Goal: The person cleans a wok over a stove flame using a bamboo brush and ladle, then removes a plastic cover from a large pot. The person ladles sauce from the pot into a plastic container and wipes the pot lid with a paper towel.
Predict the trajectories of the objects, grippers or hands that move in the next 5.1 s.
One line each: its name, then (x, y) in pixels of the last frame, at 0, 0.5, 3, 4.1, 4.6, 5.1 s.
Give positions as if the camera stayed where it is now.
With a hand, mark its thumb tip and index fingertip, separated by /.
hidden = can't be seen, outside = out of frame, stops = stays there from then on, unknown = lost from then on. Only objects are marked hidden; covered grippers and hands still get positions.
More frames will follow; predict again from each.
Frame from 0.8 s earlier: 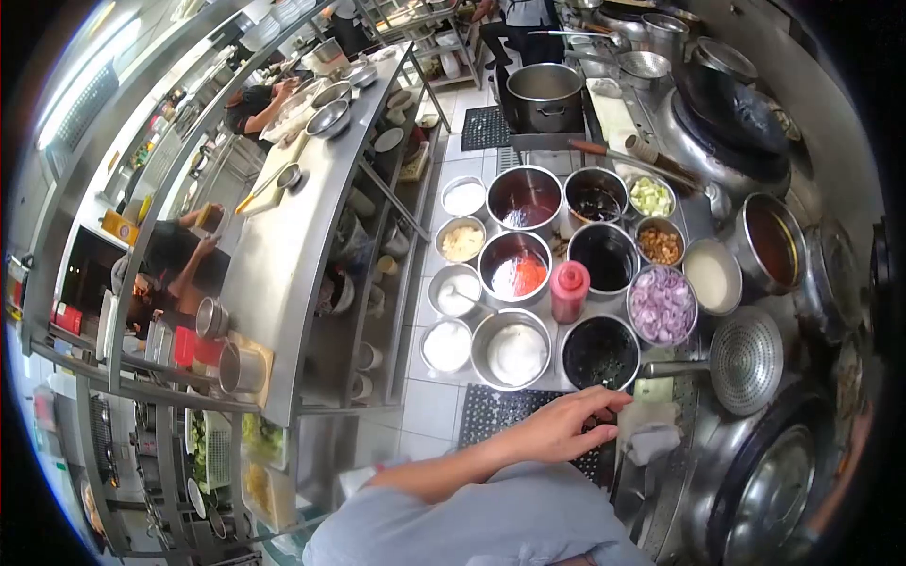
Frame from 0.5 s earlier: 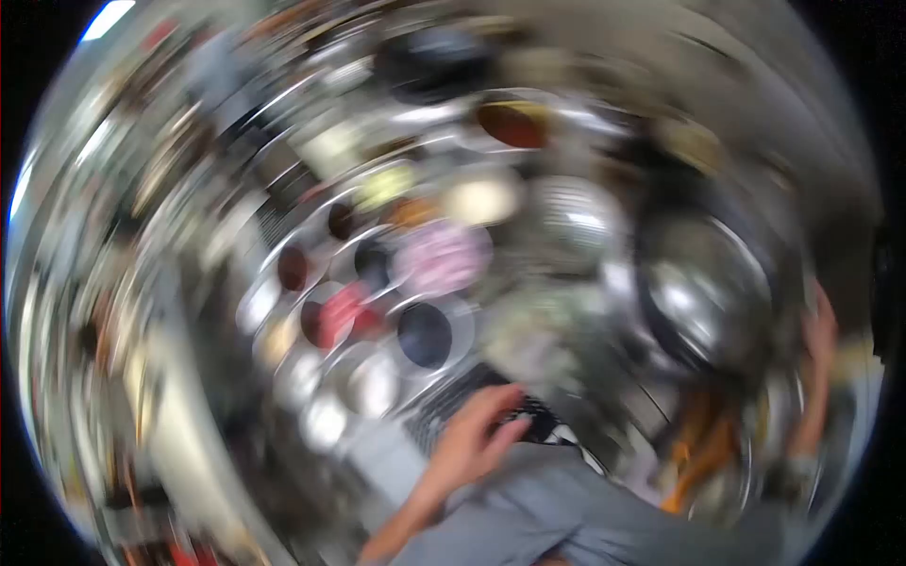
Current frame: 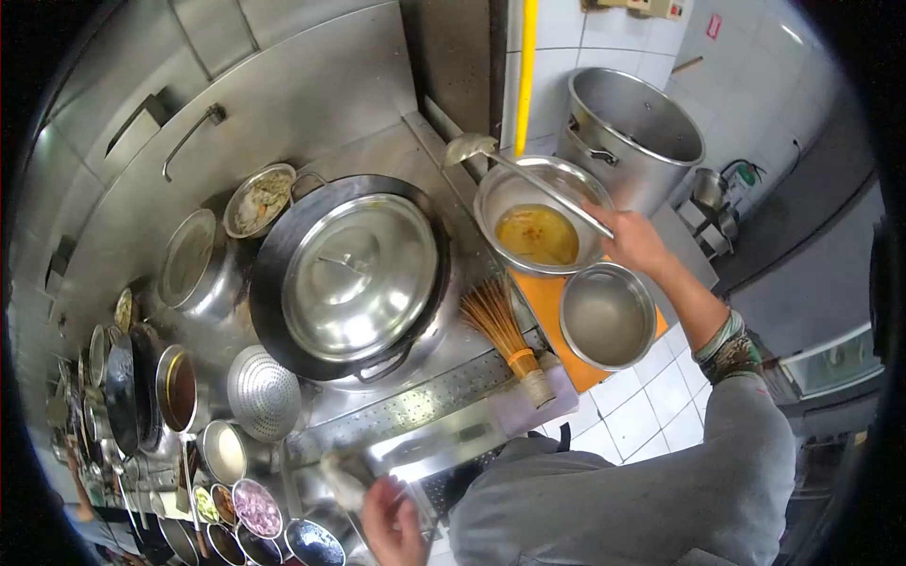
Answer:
steel ladle with wooden handle: (538, 184) (553, 233) stops
left hand: (407, 502)/(383, 481) (400, 526)/(375, 510) (611, 527)/(587, 531) outside unknown
right hand: (613, 238)/(589, 203) (476, 239)/(465, 210) (696, 110)/(688, 79) unknown

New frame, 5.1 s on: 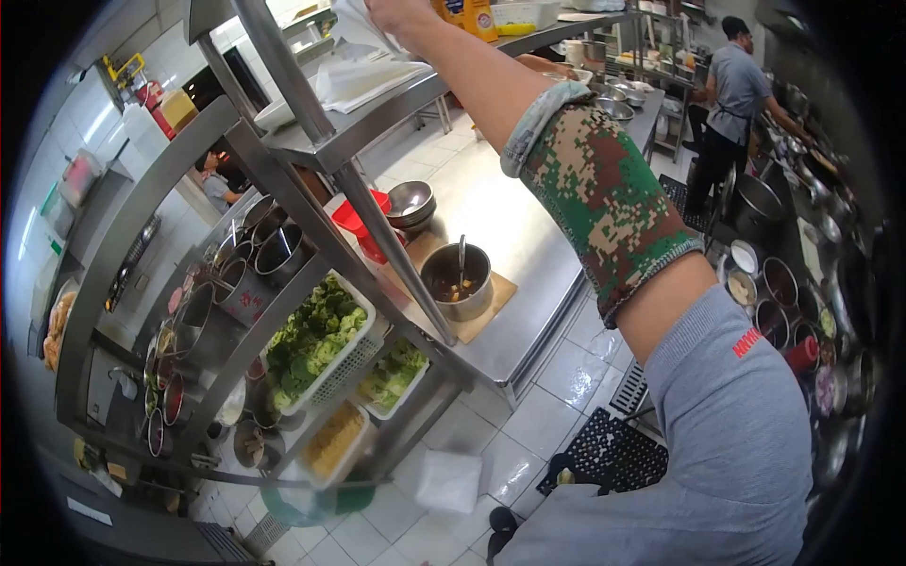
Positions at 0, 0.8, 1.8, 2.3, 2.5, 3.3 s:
white paper towel: (361, 24) outside hidden hidden hidden hidden
left hand: outside/(424, 562) outside unknown
right hand: outside/(372, 4) outside unknown

